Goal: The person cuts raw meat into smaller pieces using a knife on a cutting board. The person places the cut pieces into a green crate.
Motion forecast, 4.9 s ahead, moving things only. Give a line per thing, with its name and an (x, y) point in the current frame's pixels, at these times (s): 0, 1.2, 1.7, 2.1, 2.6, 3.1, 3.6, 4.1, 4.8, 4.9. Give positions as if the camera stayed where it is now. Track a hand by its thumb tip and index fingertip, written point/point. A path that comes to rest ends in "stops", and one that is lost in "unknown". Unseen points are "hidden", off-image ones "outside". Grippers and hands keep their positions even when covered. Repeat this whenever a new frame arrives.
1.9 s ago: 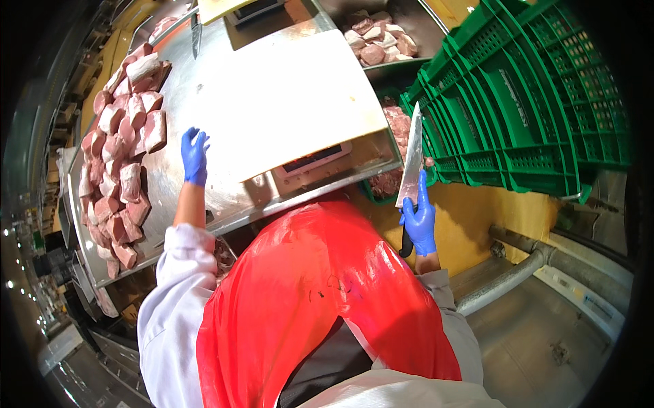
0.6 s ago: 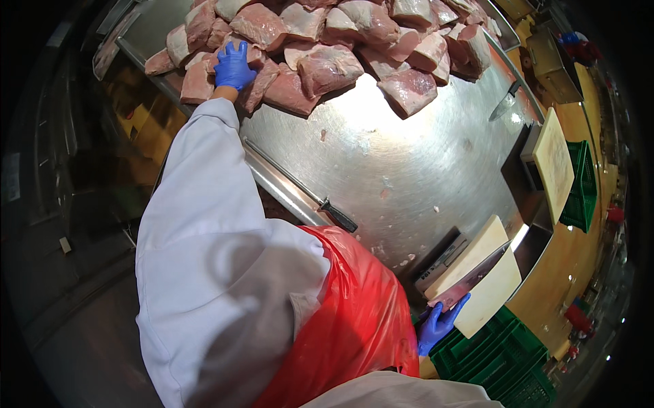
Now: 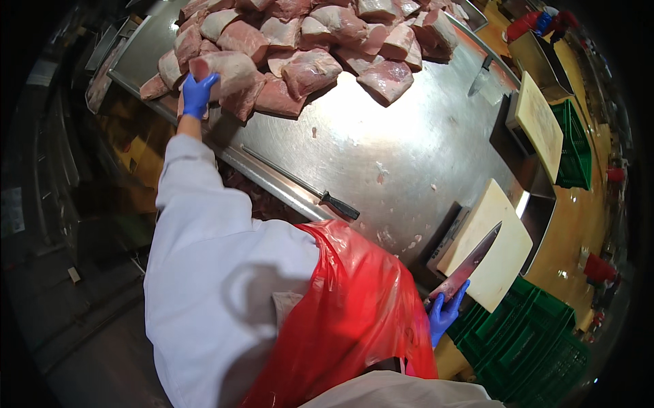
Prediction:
large knife with black handle: (462, 272) (490, 303) (509, 252) (494, 286) (475, 261) (481, 297) (471, 274) (471, 283) (459, 310) (457, 323)
fat-covered pork loin piece: (225, 73) (487, 257) (491, 257) (493, 271) stops
small meat trimming: hidden hidden hidden hidden hidden hidden (462, 254) (467, 270) (456, 240) (479, 256)
left hand: (221, 77)/(212, 67) (506, 232)/(507, 219) (468, 269)/(481, 252) (483, 204)/(490, 197) (448, 196)/(451, 188) (469, 252)/(468, 245) (459, 245)/(458, 242) (461, 274)/(467, 273) (455, 244)/(458, 244) (473, 256)/(478, 255)
right hand: (442, 294)/(467, 282) (477, 306)/(488, 300) (506, 252)/(508, 247) (485, 287)/(496, 280) (462, 283)/(480, 266) (465, 314)/(487, 303) (464, 302)/(475, 278) (467, 315)/(476, 293) (451, 335)/(464, 317) (448, 342)/(464, 329)

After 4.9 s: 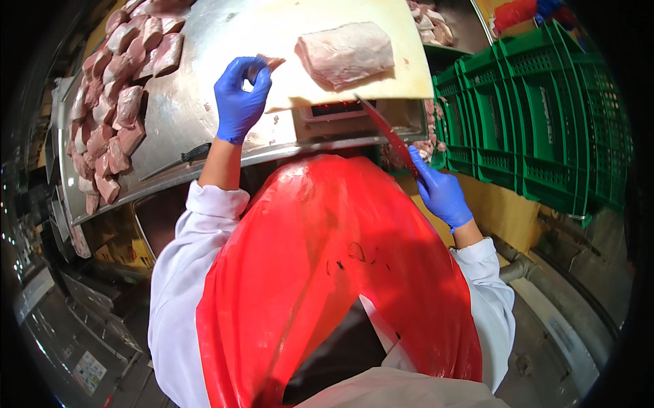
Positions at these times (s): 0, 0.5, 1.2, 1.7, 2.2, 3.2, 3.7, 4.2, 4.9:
large knife with black handle: (399, 146) (434, 182) (335, 17) (307, 103) (326, 46) (328, 80) (411, 144) (382, 49) (413, 23)
thin strip of meat: hidden hidden hidden (288, 58) (311, 51) (302, 51) hidden hidden hidden
left hand: (265, 71)/(263, 65) (391, 13)/(391, 3) (233, 48)/(230, 24) (244, 31)/(246, 14) (315, 49)/(314, 47) (291, 48)/(287, 45) (221, 1)/outside (330, 44)/(326, 38) (243, 32)/(243, 21)
right hand: (421, 178)/(412, 146) (422, 199)/(443, 181) (331, 21)/(340, 13) (317, 150)/(318, 99) (323, 50)/(338, 25) (348, 132)/(337, 90) (415, 176)/(423, 142) (371, 64)/(379, 49) (403, 30)/(408, 18)

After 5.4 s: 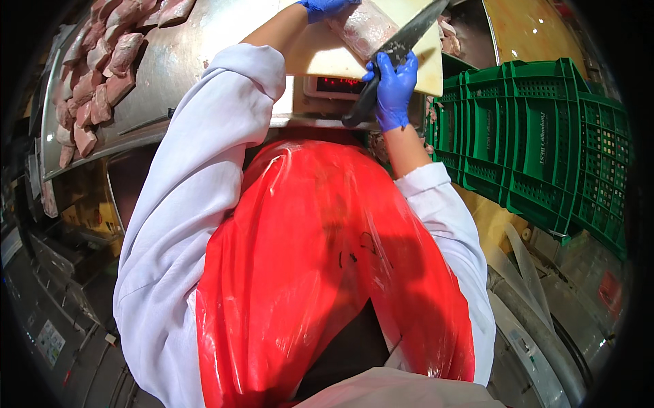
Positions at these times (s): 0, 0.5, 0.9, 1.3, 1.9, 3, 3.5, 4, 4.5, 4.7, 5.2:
large knife with black handle: (393, 53) (362, 30) (398, 101) (421, 93) (359, 75) (354, 34) (373, 68) (376, 17) (376, 49) (391, 22) (366, 53)
fat-covered pork loin piece: (366, 29) (385, 34) stops
long thin slice of meat: hidden hidden (360, 50) (360, 50) (360, 50) (360, 50) (371, 53) (368, 51) (371, 55) (376, 54) (371, 53)
left hand: outside (290, 7)/outside (277, 13)/(270, 6) (345, 74)/(344, 62) (307, 14)/(307, 5) (334, 15)/(334, 18) (372, 19)/(366, 19) (373, 23)/(368, 24) (370, 22)/(364, 20) (378, 30)/(375, 30) (372, 25)/(366, 26)
right hand: (381, 54)/(397, 47) (371, 46)/(374, 11) (421, 132)/(404, 96) (416, 124)/(436, 91) (355, 120)/(365, 81) (337, 56)/(369, 31) (354, 89)/(398, 59) (364, 22)/(389, 19) (364, 52)/(400, 31) (384, 30)/(413, 15) (370, 54)/(377, 29)

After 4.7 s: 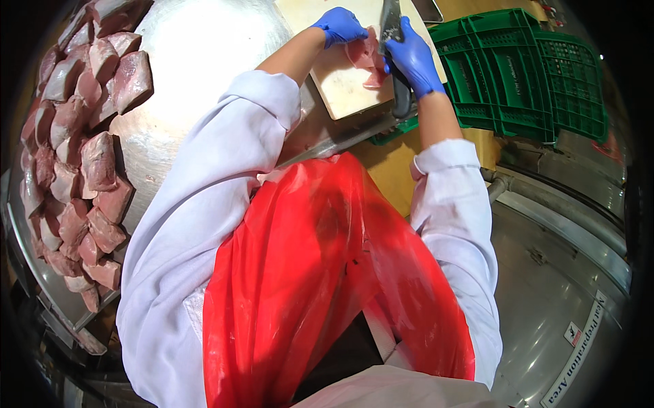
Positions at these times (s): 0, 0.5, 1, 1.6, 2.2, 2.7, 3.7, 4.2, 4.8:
large knife with black handle: (391, 33) (388, 72) (409, 91) (429, 109) (431, 81) (443, 68) (411, 44) (405, 56) (410, 134)
long thin slice of meat: (366, 56) (364, 58) (351, 53) (280, 46) hidden hidden hidden hidden hidden
left hand: (367, 37)/(358, 35) (362, 34)/(353, 35) (341, 33)/(332, 30) (265, 50)/(260, 37) (189, 256)/(175, 278) (339, 24)/(316, 1) (320, 21)/(316, 10) (314, 23)/(304, 17) (362, 40)/(347, 34)
right hand: (393, 44)/(405, 19) (396, 73)/(385, 44) (444, 123)/(418, 87) (451, 126)/(443, 104) (431, 100)/(434, 80) (436, 82)/(441, 62) (404, 56)/(419, 24) (405, 68)/(415, 32) (419, 157)/(422, 128)

